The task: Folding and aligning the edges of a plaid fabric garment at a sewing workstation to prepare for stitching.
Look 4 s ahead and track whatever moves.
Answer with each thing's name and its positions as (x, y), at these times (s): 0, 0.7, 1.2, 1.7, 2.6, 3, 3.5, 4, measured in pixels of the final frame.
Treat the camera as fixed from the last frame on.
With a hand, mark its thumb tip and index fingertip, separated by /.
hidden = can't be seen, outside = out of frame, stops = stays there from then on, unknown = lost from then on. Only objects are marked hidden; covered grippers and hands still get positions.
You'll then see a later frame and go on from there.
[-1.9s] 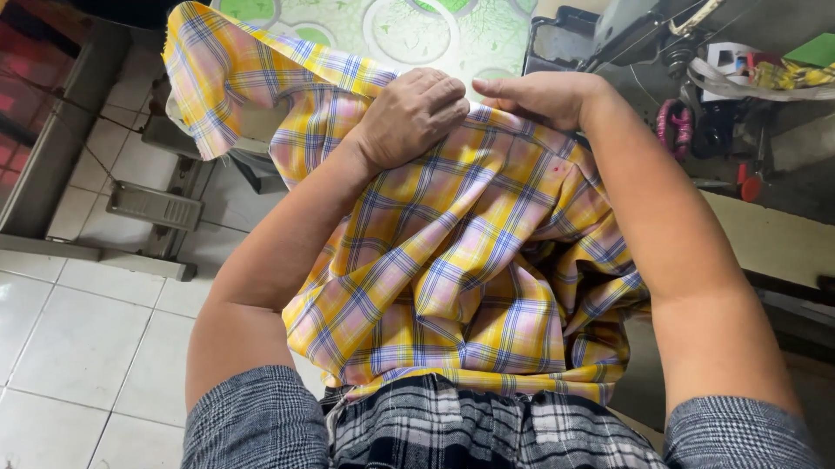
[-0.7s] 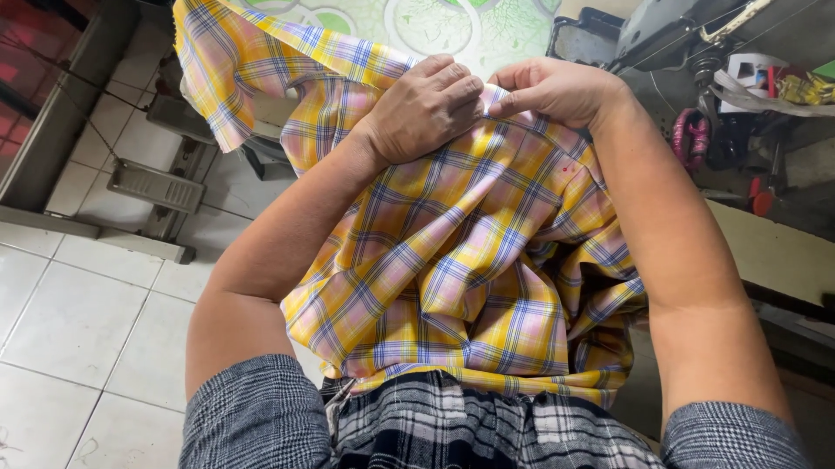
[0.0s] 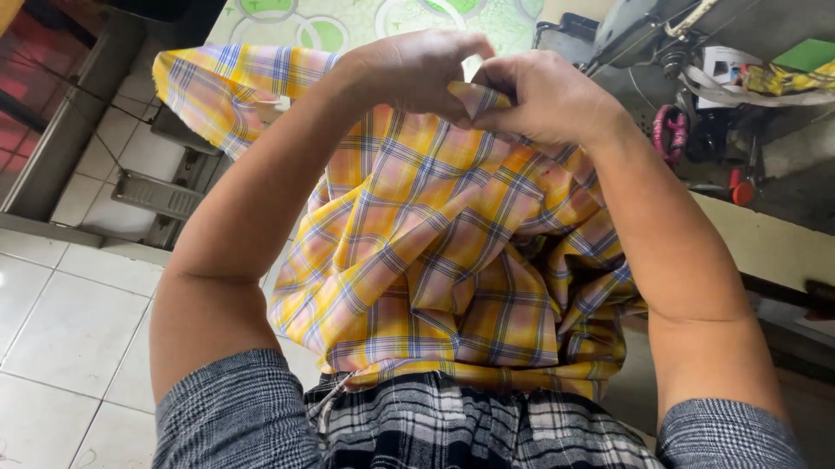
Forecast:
yellow and pink plaid shirt: (450, 237) (463, 260) (481, 354) (472, 275) (451, 268) (449, 268) (450, 267) (439, 268)
left hand: (462, 128)/(481, 68) (447, 118)/(425, 119) (443, 262)/(396, 272) (461, 144)/(451, 142) (454, 147)/(443, 152) (449, 148)/(439, 151) (451, 144)/(438, 147) (346, 181)/(344, 171)
right hand: (471, 123)/(476, 108) (541, 163)/(537, 155) (565, 316)/(535, 306) (547, 183)/(545, 177) (466, 151)/(481, 158) (472, 154)/(467, 155) (467, 152)/(475, 154) (455, 159)/(460, 160)

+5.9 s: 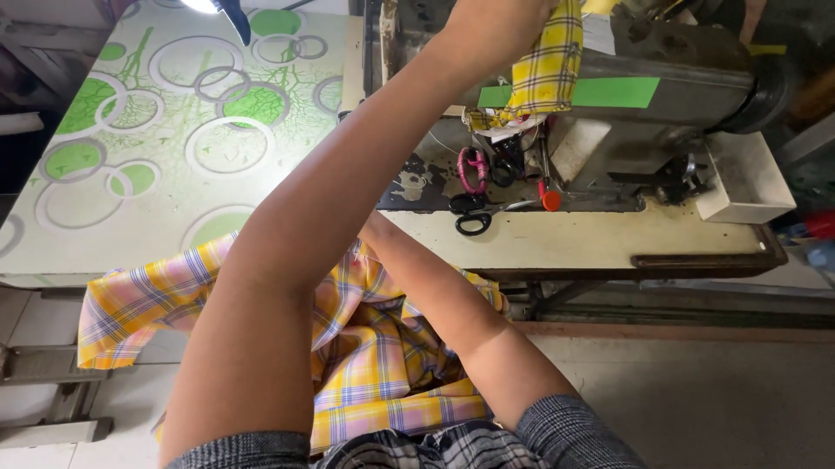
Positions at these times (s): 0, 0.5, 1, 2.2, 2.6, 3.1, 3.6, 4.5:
yellow and pink plaid shirt: (359, 332) (369, 334) (329, 330) (306, 350) (304, 350) (306, 351) (317, 349) (307, 346)
right hand: (375, 201)/(372, 197) (396, 173)/(388, 166) (302, 230)/(311, 226) (279, 243)/(278, 242) (278, 243)/(279, 242) (281, 242)/(280, 242) (301, 233)/(291, 223) (286, 227)/(287, 226)

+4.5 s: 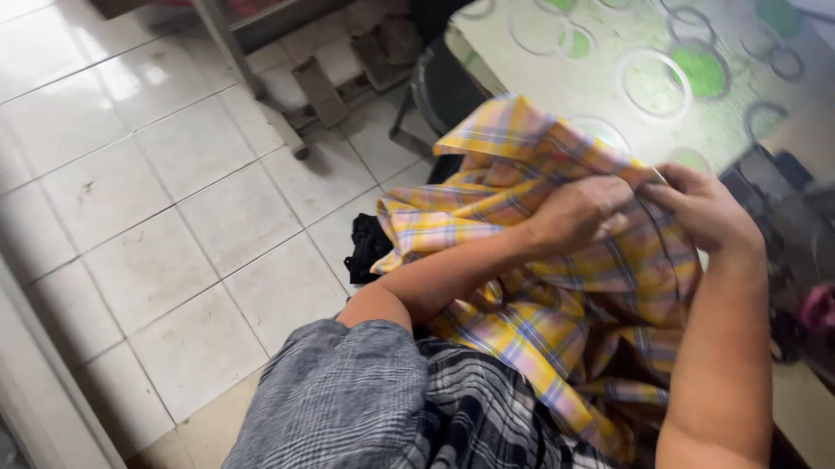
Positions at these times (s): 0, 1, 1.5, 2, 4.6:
yellow and pink plaid shirt: (541, 274) (564, 285) (560, 282) (558, 283) (600, 305)
left hand: (627, 219)/(622, 208) (620, 211)/(623, 209) (619, 209)/(626, 202) (449, 129)/(455, 117) (638, 148)/(679, 113)
right hand: (643, 188)/(637, 187) (640, 190)/(629, 185) (646, 196)/(631, 189) (645, 255)/(643, 256) outside

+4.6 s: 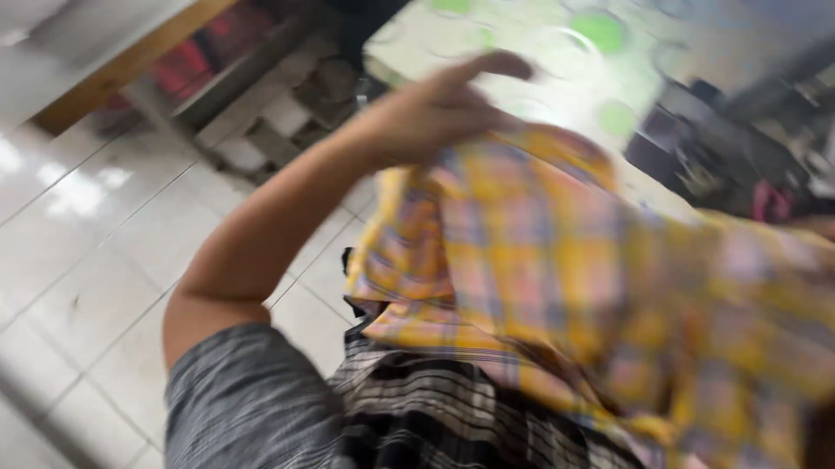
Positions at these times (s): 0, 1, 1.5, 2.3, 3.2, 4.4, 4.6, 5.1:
yellow and pink plaid shirt: (548, 267) (527, 254) (537, 254) (526, 248) (523, 253) (535, 257) (530, 250) (533, 246)
left hand: (507, 124)/(530, 84) (445, 79)/(436, 78) (524, 148)/(562, 112) (457, 61)/(466, 61) (553, 209)/(562, 165) (577, 194)/(583, 182) (588, 205)/(580, 186) (591, 237)/(603, 223)
right hand: (804, 216)/(769, 200) (602, 191)/(594, 149) (605, 169)/(589, 158) (589, 178)/(584, 167) (566, 143)/(568, 139) (606, 188)/(626, 184) (625, 191)/(642, 146) (599, 193)/(585, 175)

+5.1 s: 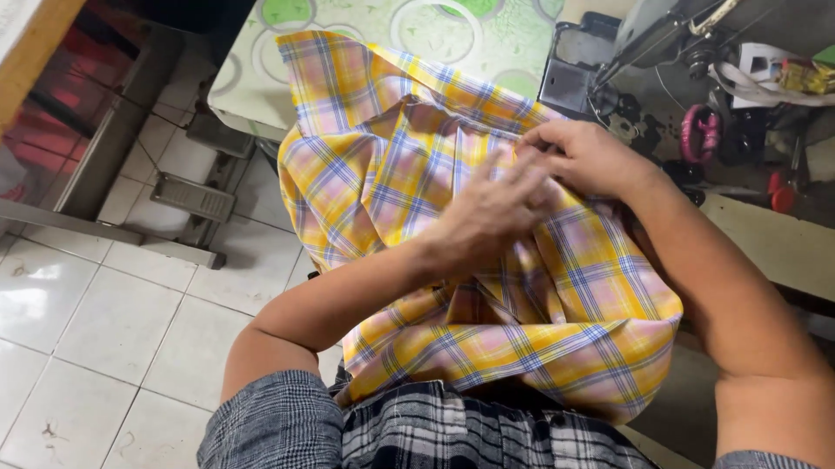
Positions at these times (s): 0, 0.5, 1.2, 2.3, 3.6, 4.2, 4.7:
left hand: (539, 219)/(548, 203) (602, 245)/(611, 241) (518, 134)/(536, 105) (507, 103)/(513, 108) (515, 79)/(511, 83) (511, 94)/(494, 102) (499, 113)/(486, 121)
right hand: (539, 163)/(520, 146) (526, 185)/(518, 156) (526, 187)/(522, 160) (534, 130)/(533, 118) (529, 120)/(530, 109) (520, 142)/(538, 106) (526, 124)/(529, 124)

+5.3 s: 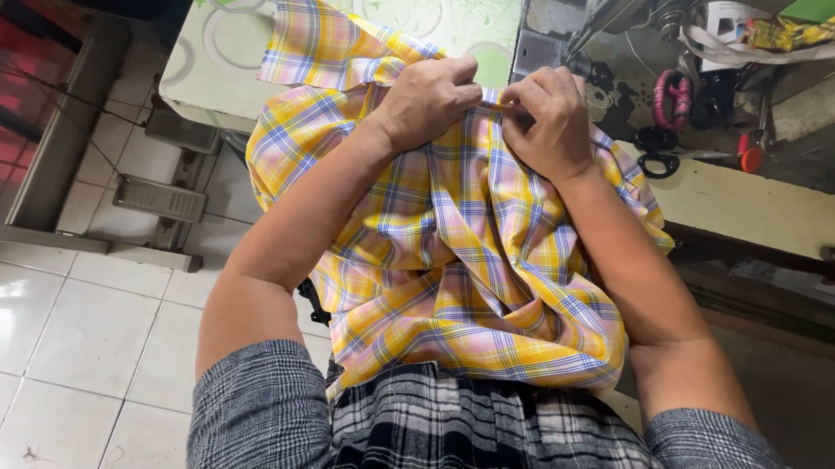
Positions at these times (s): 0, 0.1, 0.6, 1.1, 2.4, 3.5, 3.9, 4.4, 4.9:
left hand: (477, 87)/(460, 99) (476, 89)/(459, 102) (477, 112)/(460, 116) (478, 118)/(452, 125) (455, 128)/(470, 109) (482, 93)/(465, 85) (473, 74)/(464, 86) (472, 80)/(454, 82) (463, 76)/(447, 81)
right hand: (508, 105)/(507, 104) (498, 106)/(503, 107) (504, 112)/(499, 115) (496, 115)/(496, 119) (485, 117)/(502, 128) (495, 98)/(524, 100) (548, 114)/(542, 98) (567, 126)/(570, 122) (531, 122)/(531, 109)

